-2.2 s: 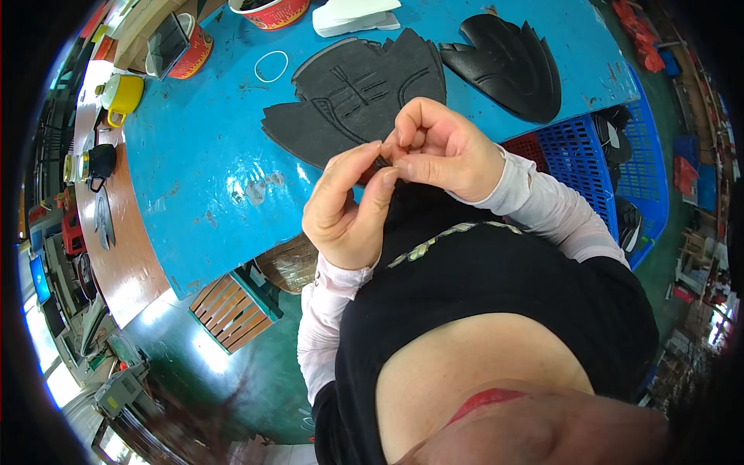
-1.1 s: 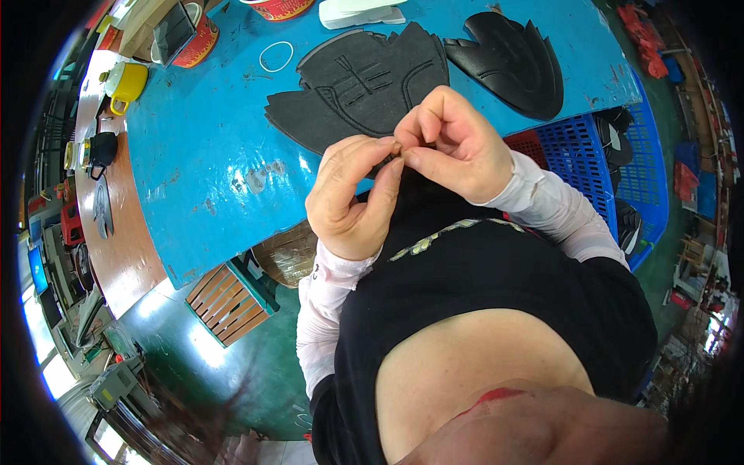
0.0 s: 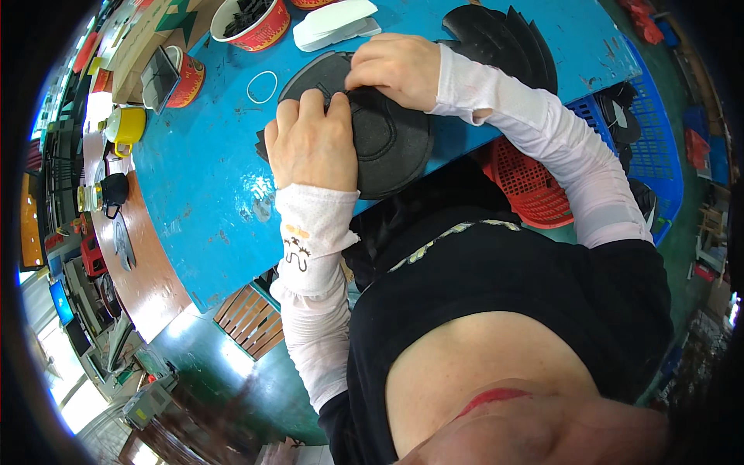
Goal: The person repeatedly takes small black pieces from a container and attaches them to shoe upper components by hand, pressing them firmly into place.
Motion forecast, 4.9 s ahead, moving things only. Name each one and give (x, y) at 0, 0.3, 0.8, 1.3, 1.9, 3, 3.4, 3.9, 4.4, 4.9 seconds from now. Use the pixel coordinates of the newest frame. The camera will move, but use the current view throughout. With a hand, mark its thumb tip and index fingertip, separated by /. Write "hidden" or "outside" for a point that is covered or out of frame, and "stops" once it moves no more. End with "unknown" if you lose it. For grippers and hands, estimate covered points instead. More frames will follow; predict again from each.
bunch of small black strips: hidden hidden (356, 177) (358, 175) (323, 178) (344, 182) (353, 184) (316, 177) hidden hidden
left hand: (336, 120)/(337, 104) (318, 126)/(330, 96) (361, 186)/(343, 174) (366, 186)/(346, 178) (324, 184)/(320, 174) (313, 146)/(308, 122) (364, 191)/(342, 182) (317, 178)/(306, 166) (324, 169)/(317, 148) (325, 151)/(326, 123)
right hand: (363, 84)/(354, 82) (377, 71)/(362, 69) (374, 173)/(368, 159) (376, 177)/(368, 153) (358, 119)/(360, 108) (358, 86)/(337, 81) (373, 175)/(365, 176) (372, 142)/(373, 123) (342, 106)/(341, 100) (359, 110)/(346, 105)

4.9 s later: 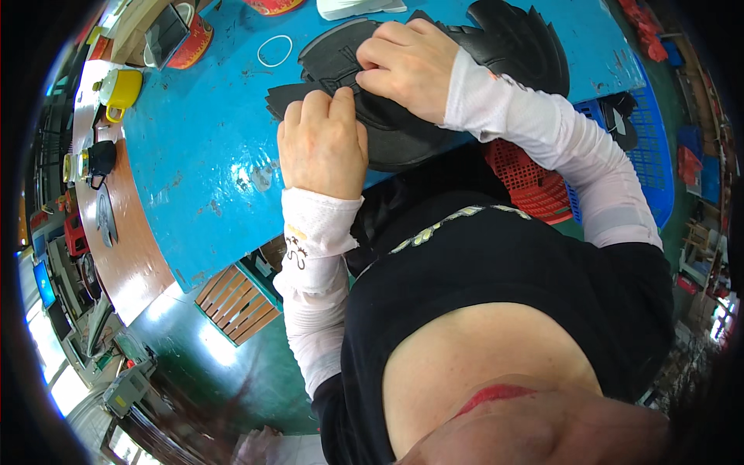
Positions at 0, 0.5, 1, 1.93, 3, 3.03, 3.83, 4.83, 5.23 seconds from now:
black shoe upper: (374, 107) (374, 107) (372, 93) (521, 48) stops
bunch of small black strips: hidden hidden (315, 179) (426, 155) (402, 192) (402, 190) hidden (376, 100) (388, 141)
left hand: (343, 119)/(348, 91) (343, 129)/(353, 95) (318, 186)/(309, 171) (423, 163)/(419, 133) (411, 197)/(397, 173) (410, 197)/(397, 173) (366, 144)/(369, 126) (377, 107)/(372, 86) (392, 153)/(377, 139)
right hand: (382, 82)/(370, 76) (388, 88)/(372, 86) (412, 171)/(400, 144) (563, 80)/(573, 82) (425, 188)/(433, 166) (425, 188)/(435, 166) (403, 65)/(406, 60) (431, 76)/(416, 58) (411, 153)/(406, 134)

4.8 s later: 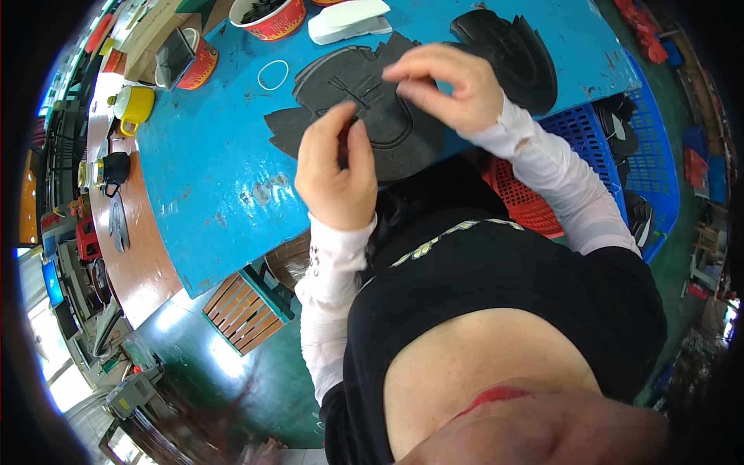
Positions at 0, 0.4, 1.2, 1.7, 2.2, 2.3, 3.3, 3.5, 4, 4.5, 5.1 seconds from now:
bunch of small black strips: (353, 119) (367, 157) (399, 200) (338, 141) (355, 150) (358, 158) hidden hidden hidden hidden (364, 163)
left hand: (356, 125)/(349, 106) (371, 168)/(355, 155) (396, 204)/(391, 186) (346, 151)/(317, 127) (365, 159)/(343, 138) (367, 165)/(348, 145) (336, 154)/(341, 141) (331, 151)/(335, 136) (344, 117)/(350, 92) (345, 115)/(350, 93) (359, 171)/(349, 163)
right hand: (406, 91)/(389, 76) (388, 167)/(382, 149) (418, 196)/(422, 172) (370, 118)/(377, 99) (377, 146)/(394, 125) (385, 140)/(402, 123) (372, 73)/(383, 60) (365, 77)/(373, 64) (363, 77)/(374, 67) (386, 76)/(375, 74) (379, 164)/(376, 140)

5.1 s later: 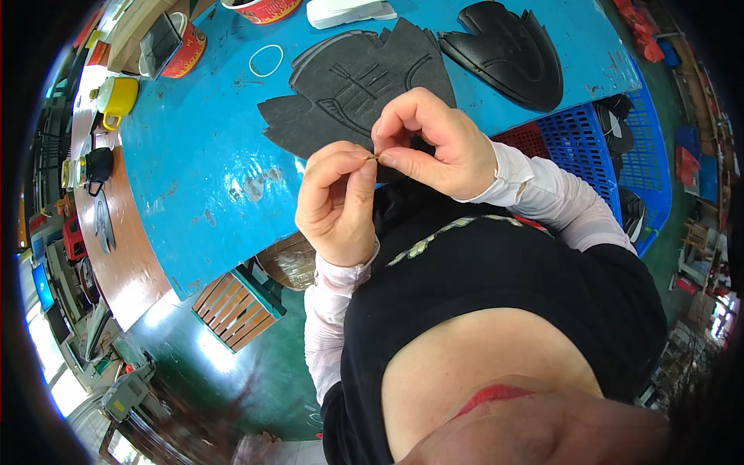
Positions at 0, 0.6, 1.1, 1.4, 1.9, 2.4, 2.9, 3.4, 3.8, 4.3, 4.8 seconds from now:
bunch of small black strips: (372, 158) hidden hidden hidden (368, 174) (375, 172) (347, 168) hidden hidden hidden hidden
left hand: (366, 167)/(357, 157) (328, 143)/(330, 127) (340, 125)/(341, 98) (327, 132)/(333, 102) (370, 180)/(354, 172) (382, 177)/(365, 168) (354, 172)/(350, 159) (340, 146)/(341, 120) (347, 138)/(348, 107) (332, 131)/(334, 105) (330, 132)/(331, 107)
right hand: (388, 159)/(386, 134) (355, 85)/(353, 77) (364, 88)/(354, 83) (376, 79)/(360, 78) (385, 174)/(382, 159) (387, 177)/(394, 157) (398, 139)/(411, 128) (366, 101)/(361, 95) (378, 95)/(367, 93) (373, 87)/(356, 88) (395, 80)/(374, 69)

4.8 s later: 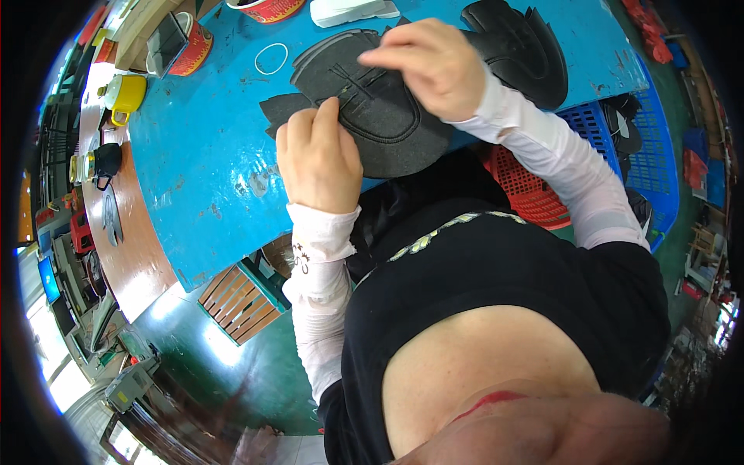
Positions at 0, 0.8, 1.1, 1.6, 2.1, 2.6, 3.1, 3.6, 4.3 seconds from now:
bunch of small black strips: hidden (253, 164) (243, 166) (228, 170) (251, 175) stops
bunch of small black strips: hidden hidden hidden hidden outside (308, 60) (332, 139) (332, 144) (306, 170)
left hand: (332, 128)/(333, 103) (259, 165)/(247, 151) (251, 168)/(235, 156) (238, 182)/(230, 163) (242, 178)/(223, 168) (318, 146)/(236, 131) (355, 155)/(314, 124) (340, 164)/(320, 122) (306, 182)/(287, 161)
right hand: (397, 76)/(375, 65) (426, 100)/(416, 74) outside outside outside (321, 33)/(316, 36) (341, 149)/(322, 120) (344, 139)/(322, 124) outside

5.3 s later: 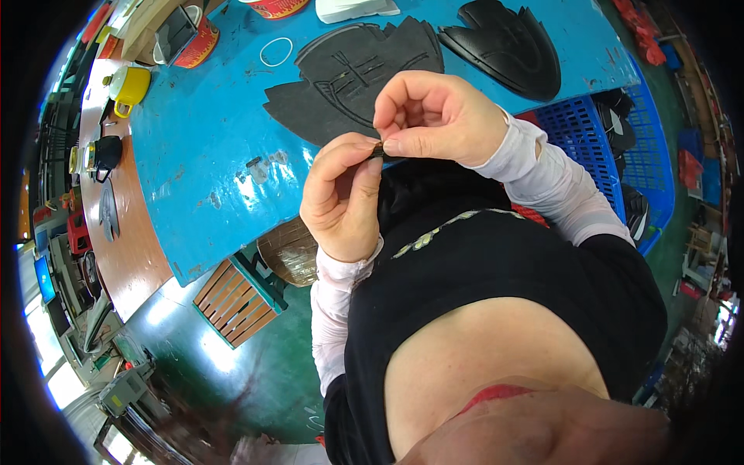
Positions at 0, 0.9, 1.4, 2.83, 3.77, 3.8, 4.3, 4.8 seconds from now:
bunch of small black strips: (378, 151) hidden hidden (346, 149) hidden hidden hidden hidden
left hand: (376, 164)/(362, 149) (366, 166)/(365, 154) (348, 132)/(356, 112) (352, 148)/(345, 133) (345, 129)/(354, 101) (345, 129)/(354, 101) (339, 123)/(342, 101) (344, 131)/(348, 109)
right hand: (387, 146)/(380, 126) (421, 116)/(438, 103) (387, 75)/(393, 66) (401, 120)/(406, 99) (380, 94)/(370, 92) (382, 96)/(370, 92) (399, 88)/(373, 84) (384, 94)/(363, 90)

